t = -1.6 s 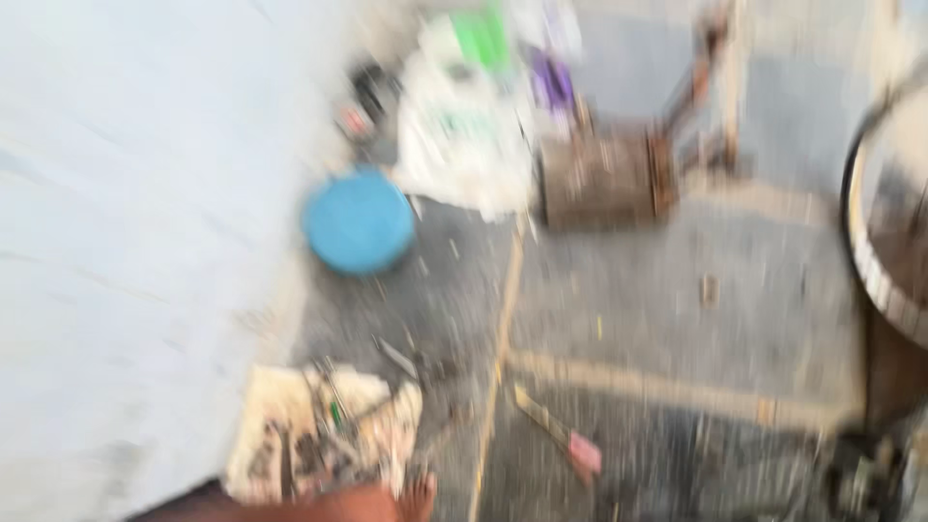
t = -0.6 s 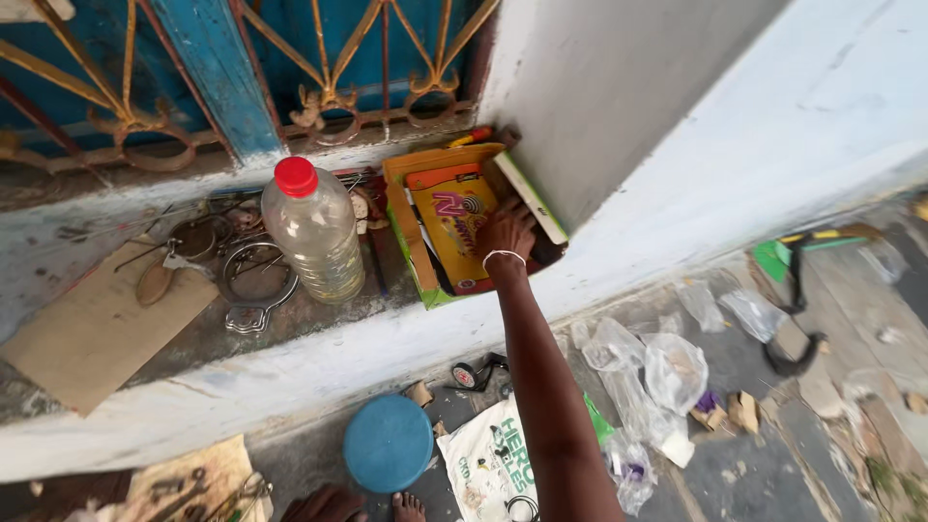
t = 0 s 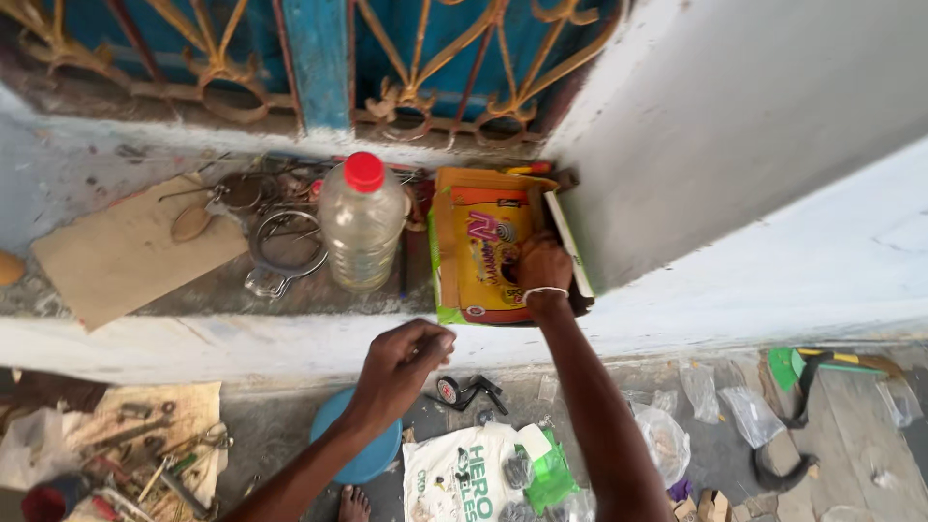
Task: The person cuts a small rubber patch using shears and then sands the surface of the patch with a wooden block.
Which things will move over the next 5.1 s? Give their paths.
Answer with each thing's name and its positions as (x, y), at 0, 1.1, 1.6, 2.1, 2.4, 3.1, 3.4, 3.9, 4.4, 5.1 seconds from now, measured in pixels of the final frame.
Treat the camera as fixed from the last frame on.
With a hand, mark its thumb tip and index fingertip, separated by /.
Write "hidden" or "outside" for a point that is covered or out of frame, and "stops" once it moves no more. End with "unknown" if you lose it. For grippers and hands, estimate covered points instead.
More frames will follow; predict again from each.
wooden block: hidden (279, 491) (318, 489) (304, 495) (290, 478) (266, 430) (157, 181) outside hidden outside
red and yellow glue tube: (529, 168) hidden (375, 463) (359, 477) (360, 461) (319, 430) (199, 215) outside hidden hidden
reddish sandpaper piece: hidden hidden hidden outside (295, 497) (268, 448) hidden hidden hidden hidden
yellow printed packet: (493, 254) (466, 456) (466, 456) (466, 456) (473, 461) (475, 494) (490, 477) hidden hidden hidden
black rubber strip: hidden hidden hidden hidden hidden (412, 446) (457, 432) (404, 42) hidden outside
left hand: (446, 343)/(452, 343) (368, 487)/(360, 488) (397, 464)/(394, 465) (386, 446)/(377, 453) (364, 473)/(370, 462) (326, 431)/(343, 418) (216, 209)/(240, 221) outside unknown
right hand: (501, 260)/(532, 236) (508, 511)/(514, 501) (465, 516)/(475, 511) (423, 514)/(430, 490) (411, 481)/(435, 478) (416, 507)/(424, 489) (402, 461)/(414, 439) outside unknown

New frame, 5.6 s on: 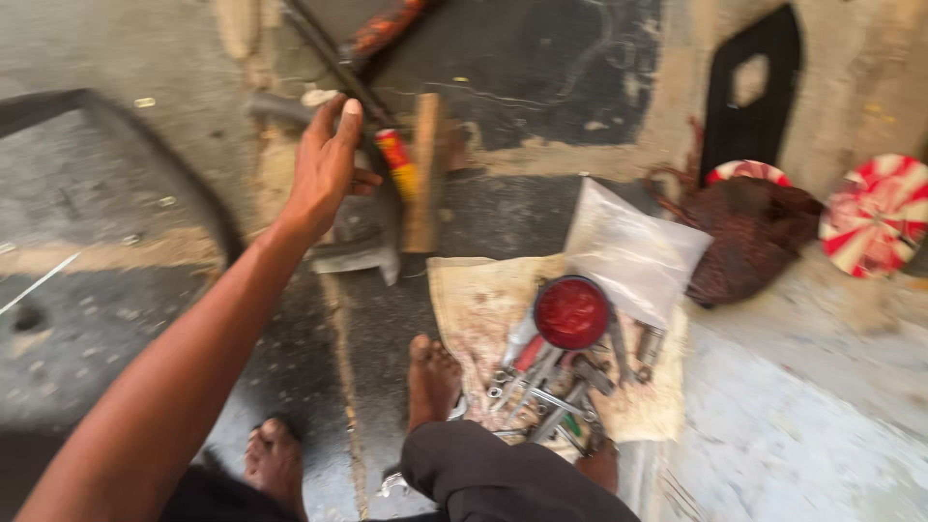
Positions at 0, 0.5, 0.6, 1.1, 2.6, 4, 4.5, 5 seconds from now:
black rubber strip: (370, 181) (401, 176) (401, 176) (392, 207) (297, 346) (256, 274) (317, 266) (306, 294)
large metal shears: hidden (608, 455) (611, 462) (629, 507) (341, 453) outside outside outside
left hand: (338, 112)/(332, 107) (368, 198)/(369, 203) (412, 244)/(401, 244) (409, 279)/(400, 265) (211, 434)/(219, 424) outside/(26, 518) outside outside
right hand: (555, 405)/(560, 413) (597, 436)/(604, 448) (604, 434)/(612, 448) (665, 483)/(675, 504) (353, 518)/(382, 474) outside outside outside

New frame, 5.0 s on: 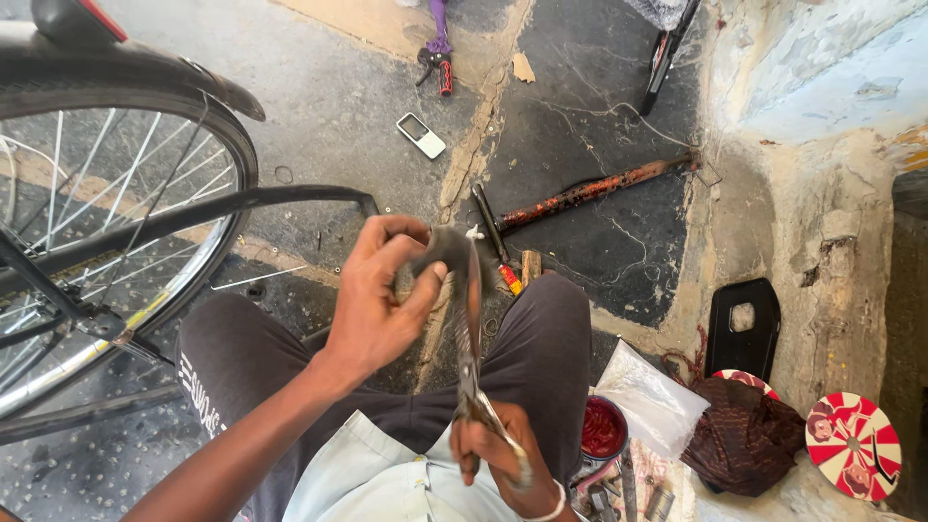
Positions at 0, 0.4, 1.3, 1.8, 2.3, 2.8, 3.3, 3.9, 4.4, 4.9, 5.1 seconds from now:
black rubber strip: (442, 254) (463, 248) (575, 278) stops
large metal shears: (470, 377) (487, 359) (621, 322) (524, 340) (517, 346) (469, 366) (460, 365) stops
small rubber patch: hidden hidden (579, 202) (491, 247) (442, 259) (412, 282) (391, 300) (396, 295) (388, 309) stops
left hand: (440, 274)/(425, 271) (462, 255)/(437, 269) (583, 205)/(571, 197) (498, 263)/(500, 230) (447, 273)/(448, 237) (407, 294)/(418, 270) (402, 300)/(401, 285) (398, 306)/(395, 284) (397, 315)/(397, 297) stops
right hand: (479, 429)/(468, 452) (513, 411)/(464, 404) (563, 346)/(581, 366) (496, 383)/(543, 388) (475, 389)/(514, 411) (440, 409)/(492, 419) (432, 402)/(477, 425) (418, 420)/(471, 418) (439, 411)/(480, 437) (417, 423)/(470, 416) (416, 422)/(469, 417)

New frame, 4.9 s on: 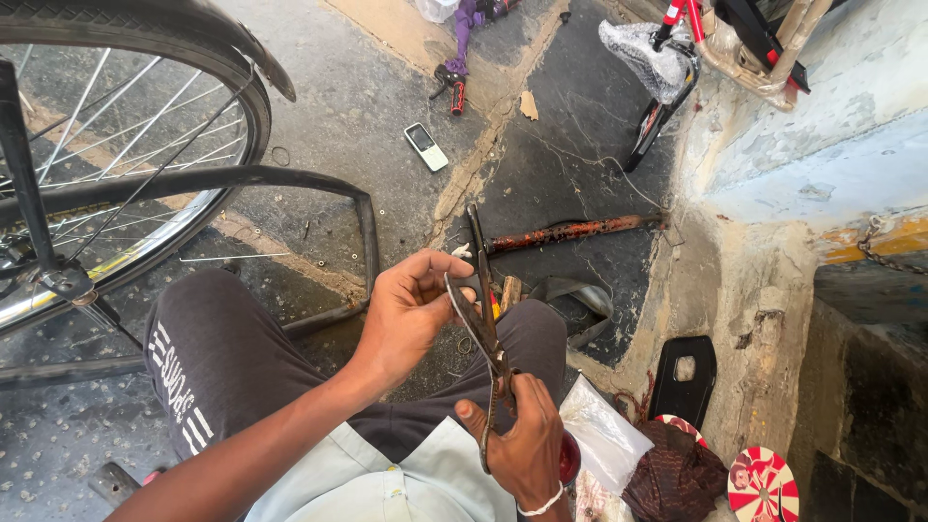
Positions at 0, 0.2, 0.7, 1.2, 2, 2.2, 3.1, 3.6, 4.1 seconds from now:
large metal shears: (496, 361) (496, 357) (513, 357) (495, 359) (499, 358) (499, 358) (514, 357) (508, 358) (501, 361)
right hand: (458, 401)/(502, 403) (457, 400)/(502, 404) (477, 394)/(500, 408) (456, 402)/(499, 400) (459, 400)/(502, 408) (462, 399)/(508, 415) (469, 393)/(506, 406) (471, 399)/(511, 427) (472, 403)/(517, 412)

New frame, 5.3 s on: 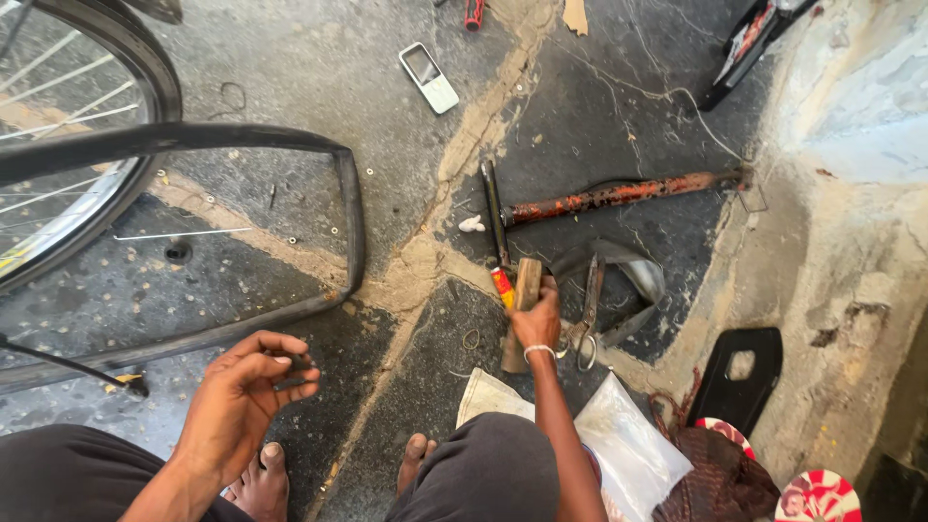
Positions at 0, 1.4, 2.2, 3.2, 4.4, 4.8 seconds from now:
wooden block: (522, 312) (451, 400) (438, 339) outside (369, 486) outside
reddish sandpaper piece: hidden (214, 195) hidden outside outside outside
small rubber patch: (294, 365) (327, 349) hidden hidden hidden hidden
left hand: (277, 357)/(293, 354) (337, 344)/(314, 327) (262, 234)/(265, 222) outside outside/(329, 463) (291, 481)/(301, 479)
right hand: (519, 303)/(552, 287) (458, 370)/(461, 318) (413, 352)/(442, 322) (324, 517)/(332, 475) (328, 406)/(386, 387) (305, 453)/(355, 403)

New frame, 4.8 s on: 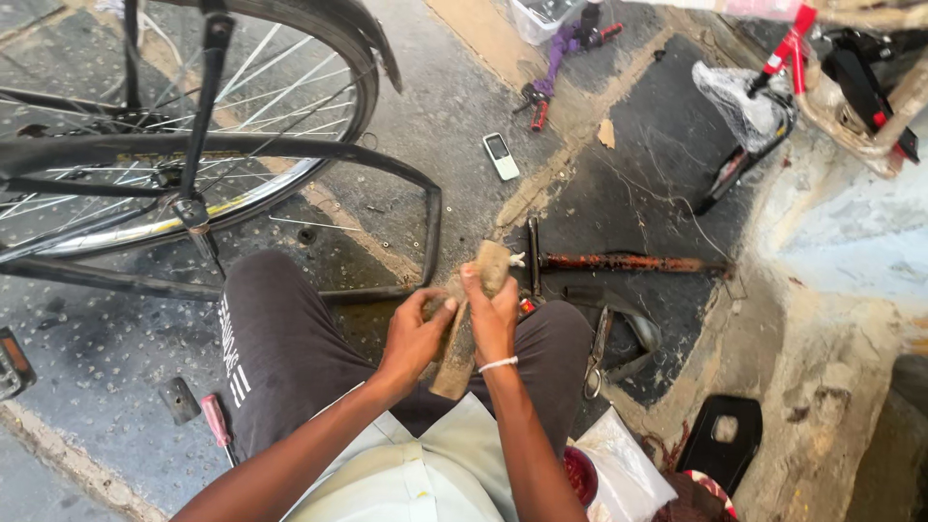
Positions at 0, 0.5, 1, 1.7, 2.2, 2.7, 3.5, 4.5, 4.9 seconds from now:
wooden block: (471, 319) (482, 311) (498, 312) (491, 288) (541, 207) (565, 201) (510, 279) (507, 309) (567, 255)
reddish sandpaper piece: (439, 309) (461, 319) (482, 329) (472, 305) (510, 236) (541, 228) (501, 330) (494, 354) (518, 298)
small rubber patch: hidden hidden hidden hidden hidden (439, 290) (480, 335) (463, 350) (450, 315)
left hand: (451, 304)/(447, 315) (467, 295)/(454, 323) (473, 330)/(487, 329) (470, 313)/(471, 297) (513, 243)/(504, 216) (428, 313)/(444, 302) (480, 341)/(491, 335) (455, 337)/(465, 332) (453, 331)/(460, 327)
right hand: (479, 267)/(491, 271) (502, 263)/(516, 265) (512, 267)/(513, 274) (521, 235)/(517, 239) (523, 202)/(539, 192) (550, 198)/(558, 188) (502, 296)/(512, 283) (514, 296)/(533, 283) (518, 290)/(545, 270)

